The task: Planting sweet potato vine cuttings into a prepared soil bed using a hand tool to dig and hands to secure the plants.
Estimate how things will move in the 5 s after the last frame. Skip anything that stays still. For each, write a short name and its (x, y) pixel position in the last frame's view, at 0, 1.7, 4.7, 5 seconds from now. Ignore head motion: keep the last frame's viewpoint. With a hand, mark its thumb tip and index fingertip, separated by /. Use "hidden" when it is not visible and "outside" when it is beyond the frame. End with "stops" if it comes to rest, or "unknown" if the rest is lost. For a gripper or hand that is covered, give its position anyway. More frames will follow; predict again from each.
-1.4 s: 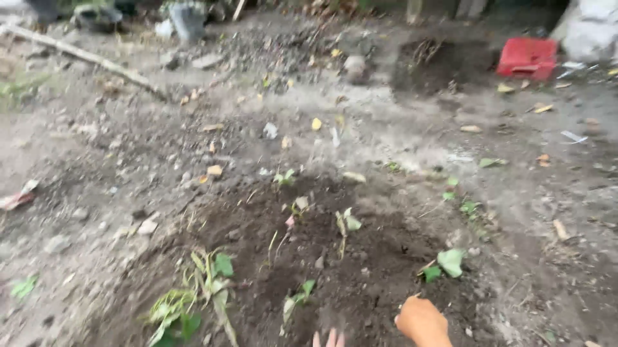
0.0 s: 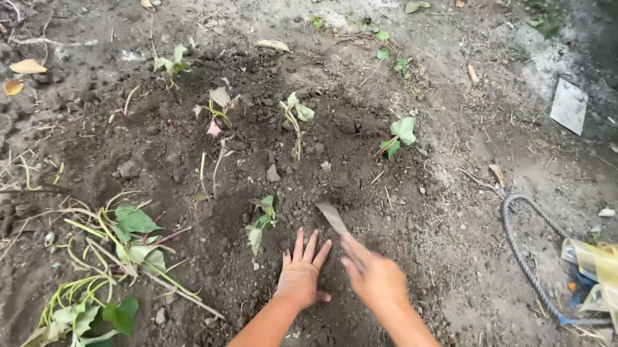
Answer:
flat metal digging blade with reddish handle: (340, 229) (397, 274) (368, 338) (368, 338)
reddish leafless vine cutting: hidden hidden (216, 284) (462, 275)
left hand: (330, 302)/(328, 242) (287, 300)/(290, 302) (208, 241)/(216, 256) (491, 253)/(488, 261)
right hand: (344, 257)/(345, 231) (417, 327)/(409, 283) outside/(408, 312) (465, 320)/(446, 279)

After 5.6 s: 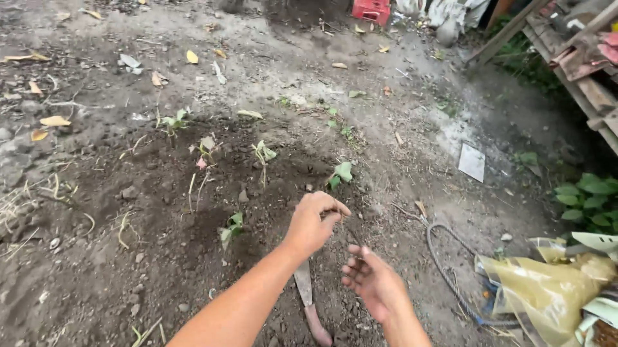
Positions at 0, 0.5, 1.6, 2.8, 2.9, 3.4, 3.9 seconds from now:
flat metal digging blade with reddish handle: (308, 301) (308, 301) (308, 301) (335, 272) (345, 264) (332, 242) (317, 226)
reddish leafless vine cutting: (348, 229) (378, 238) (360, 225) (320, 204) (304, 193) (282, 168) (282, 169)
left hand: (341, 212)/(348, 217) (353, 244)/(377, 249) (353, 236)/(367, 229) (316, 217)/(324, 214) (300, 209)/(305, 202) (283, 173)/(289, 178) (281, 173)/(288, 173)
right hand: (366, 249)/(351, 249) (378, 242)/(371, 235) (355, 252)/(344, 253) (337, 286)/(334, 262) (345, 277)/(344, 253) (336, 256)/(340, 242) (319, 240)/(325, 230)

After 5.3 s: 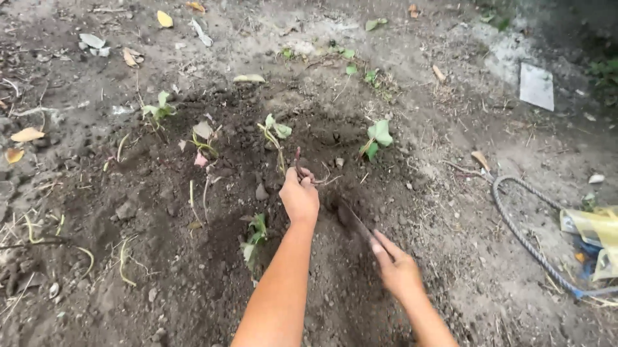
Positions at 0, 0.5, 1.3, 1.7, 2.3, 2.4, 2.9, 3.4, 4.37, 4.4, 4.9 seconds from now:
flat metal digging blade with reddish handle: (361, 227) (337, 234) (341, 235) (367, 210) (353, 228) (350, 228) (374, 230) (359, 204) (359, 263) (360, 264) (329, 257)
reddish leafless vine cutting: (303, 174) (297, 174) (301, 187) (302, 177) (310, 193) (315, 194) (334, 202) (337, 206) (332, 193) stops
left hand: (303, 178)/(308, 177) (297, 179)/(304, 178) (303, 190)/(307, 188) (301, 178)/(305, 175) (305, 200)/(311, 202) (307, 203)/(313, 205) (316, 218)/(325, 209) (312, 218)/(325, 204) (320, 218)/(300, 205) (317, 212)/(298, 204) (306, 192)/(301, 189)
right hand: (375, 244)/(374, 232) (341, 260)/(343, 239) (341, 257)/(340, 232) (375, 235)/(374, 217) (358, 242)/(363, 230) (357, 242)/(362, 232) (382, 244)/(386, 229) (369, 226)/(367, 210) (365, 290)/(373, 269) (366, 291)/(373, 269) (342, 301)/(340, 265)

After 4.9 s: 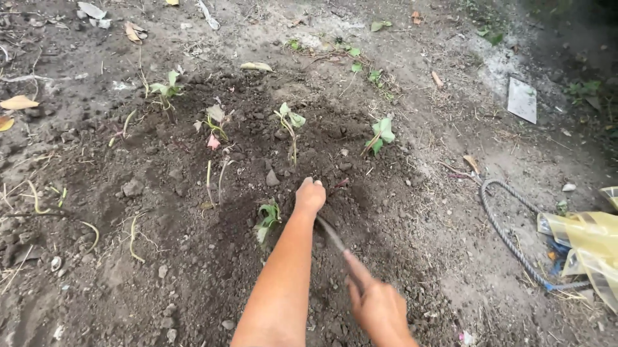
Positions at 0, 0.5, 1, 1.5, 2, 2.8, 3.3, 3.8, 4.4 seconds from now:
flat metal digging blade with reddish handle: (338, 243) (367, 214) (363, 209) (454, 205) (408, 231) (424, 241) (406, 242) (400, 239) (338, 310)
left hand: (315, 181)/(308, 179) (325, 202)/(323, 195) (341, 210)/(339, 189) (442, 292)/(446, 276) (379, 287)/(374, 253) (378, 288)/(377, 257) (356, 303)/(354, 306) (317, 305)/(308, 300) outside
right hand: (350, 284)/(349, 250) (362, 244)/(383, 219) (346, 245)/(402, 213) (456, 222)/(462, 198) (410, 248)/(409, 234) (452, 266)/(443, 244) (424, 265)/(412, 250) (411, 271)/(407, 245) (387, 315)/(356, 321)

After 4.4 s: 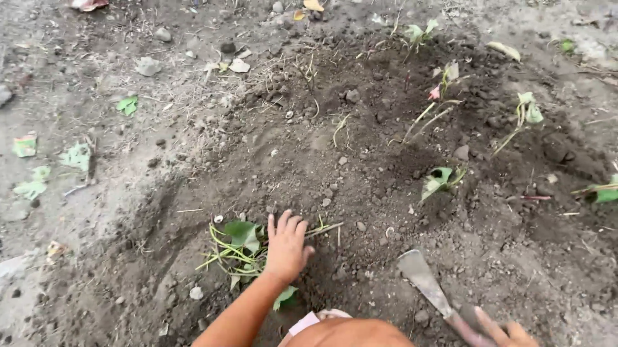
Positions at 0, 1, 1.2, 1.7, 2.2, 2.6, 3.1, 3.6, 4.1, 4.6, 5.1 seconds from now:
flat metal digging blade with reddish handle: (436, 297) (438, 305) (438, 305) (438, 305) (438, 305) (438, 305) (438, 305) (438, 305) (438, 305) (472, 300) (578, 307)
pair of bare brown and green vine stems: (321, 229) (494, 241) (513, 232) (547, 240) (585, 248) outside outside outside (614, 214) (571, 155) (554, 175)
left hand: (312, 249)/(306, 225) (492, 213)/(503, 211) (396, 203)/(392, 201) (331, 223)/(328, 224) (367, 243)/(362, 245) (580, 248)/(569, 236) (606, 271)/(609, 263) (615, 272)/(614, 261) (601, 248)/(601, 246) (578, 189)/(582, 194) (571, 209)/(565, 208)
right hand: (488, 338)/(454, 315) (517, 300)/(497, 288) (534, 299)/(520, 287) (552, 297)/(535, 294) (568, 304)/(547, 302) (599, 293)/(577, 274) (603, 310)/(584, 296) (592, 305)/(567, 300) (529, 294)/(523, 292) outside/(482, 298) (573, 324)/(576, 307)

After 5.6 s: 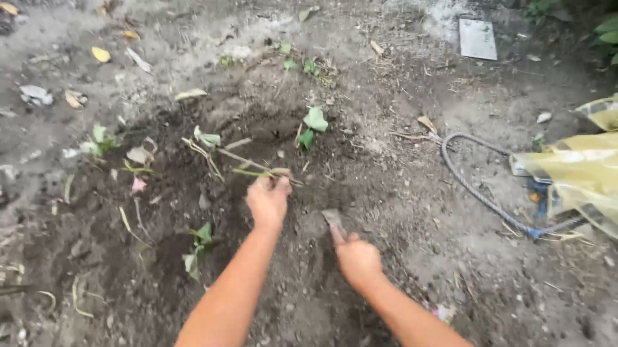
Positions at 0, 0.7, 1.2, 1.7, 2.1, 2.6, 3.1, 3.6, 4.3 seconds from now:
flat metal digging blade with reddish handle: (337, 230) (355, 208) (330, 215) (354, 215) (349, 254) (353, 250) (350, 235) (350, 204) (360, 238)
pair of bare brown and green vine stems: (259, 169) (277, 173) (292, 180) (312, 194) (322, 194) (315, 193) stops
left hand: (286, 178)/(287, 183) (290, 186)/(289, 191) (301, 191)/(298, 197) (307, 203)/(310, 209) (312, 202)/(315, 199) (312, 203)/(309, 199) (313, 204)/(307, 207) (307, 220)/(300, 186) (314, 223)/(288, 211)
right hand: (346, 247)/(336, 231) (367, 219)/(365, 205) (335, 231)/(330, 216) (372, 236)/(364, 215) (366, 274)/(356, 256) (365, 276)/(364, 249) (364, 253)/(358, 228) (360, 220)/(361, 204) (368, 260)/(373, 234)

